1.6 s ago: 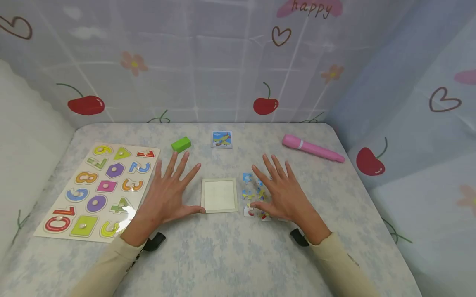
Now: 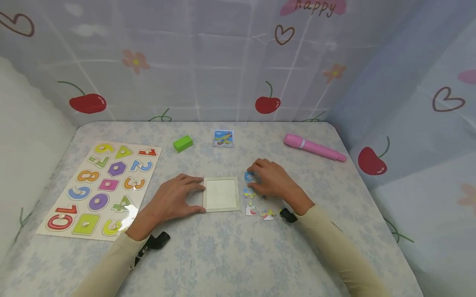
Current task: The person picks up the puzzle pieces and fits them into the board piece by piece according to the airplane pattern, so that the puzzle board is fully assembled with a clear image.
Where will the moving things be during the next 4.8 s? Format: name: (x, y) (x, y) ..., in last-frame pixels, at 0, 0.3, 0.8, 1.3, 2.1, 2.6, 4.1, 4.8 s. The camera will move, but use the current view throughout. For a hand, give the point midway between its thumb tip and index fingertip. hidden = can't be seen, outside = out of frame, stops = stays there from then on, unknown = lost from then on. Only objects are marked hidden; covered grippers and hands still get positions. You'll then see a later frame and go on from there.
blue sky corner puzzle piece: (249, 177) (249, 178) (246, 178) (237, 180) (221, 184) (214, 186) stops
right hand: (251, 179) (251, 180) (248, 180) (238, 182) (222, 185) (215, 188) (223, 185) (246, 179)

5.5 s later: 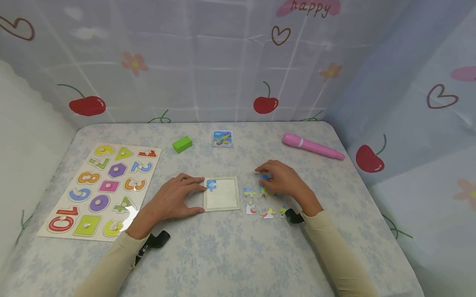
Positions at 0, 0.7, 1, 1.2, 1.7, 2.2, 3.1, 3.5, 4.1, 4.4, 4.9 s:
blue sky edge puzzle piece: (264, 178) (265, 179) (264, 179) (262, 178) (256, 177) (247, 179) (231, 183) (223, 184) stops
right hand: (260, 177) (264, 180) (264, 179) (262, 179) (258, 178) (248, 180) (232, 184) (225, 186) stops

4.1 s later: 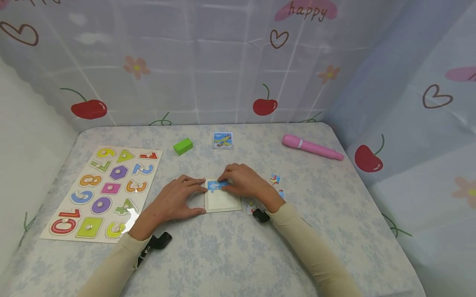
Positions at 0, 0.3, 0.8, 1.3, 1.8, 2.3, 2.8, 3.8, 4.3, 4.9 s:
right hand: (223, 187) (222, 187) (223, 188) (227, 186) (240, 182) (253, 180) (267, 178) (276, 180) (276, 181) (272, 182)

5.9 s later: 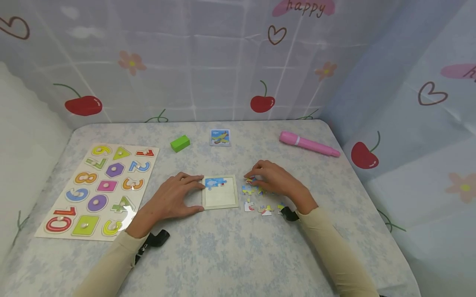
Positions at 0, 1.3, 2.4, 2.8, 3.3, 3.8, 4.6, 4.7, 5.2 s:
corner puzzle piece with red airplane tail: (250, 180) (230, 183) stops
right hand: (251, 183) (229, 186) (229, 184) (229, 185) (230, 185) (243, 184) (250, 192) (250, 192) (245, 189)

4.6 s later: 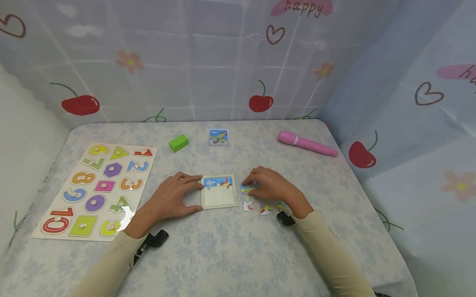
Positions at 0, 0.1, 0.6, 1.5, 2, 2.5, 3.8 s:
puzzle piece with yellow wing tip: (246, 191) (246, 191) (241, 188) (224, 189) (215, 191) (210, 192) (210, 192)
right hand: (248, 191) (248, 191) (244, 189) (226, 189) (219, 190) stops

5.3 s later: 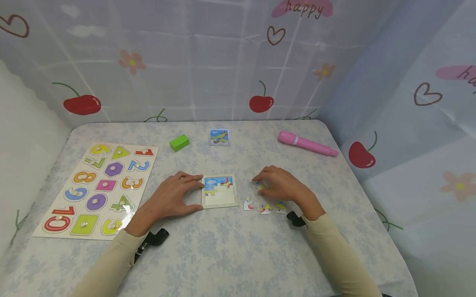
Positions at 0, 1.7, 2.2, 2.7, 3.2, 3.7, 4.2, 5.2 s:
puzzle piece with yellow airplane body: (260, 189) (241, 189) (232, 189) (223, 189) (220, 189) stops
right hand: (258, 188) (241, 191) (232, 192) (223, 192) (220, 193) (218, 193) (219, 194) (233, 186)

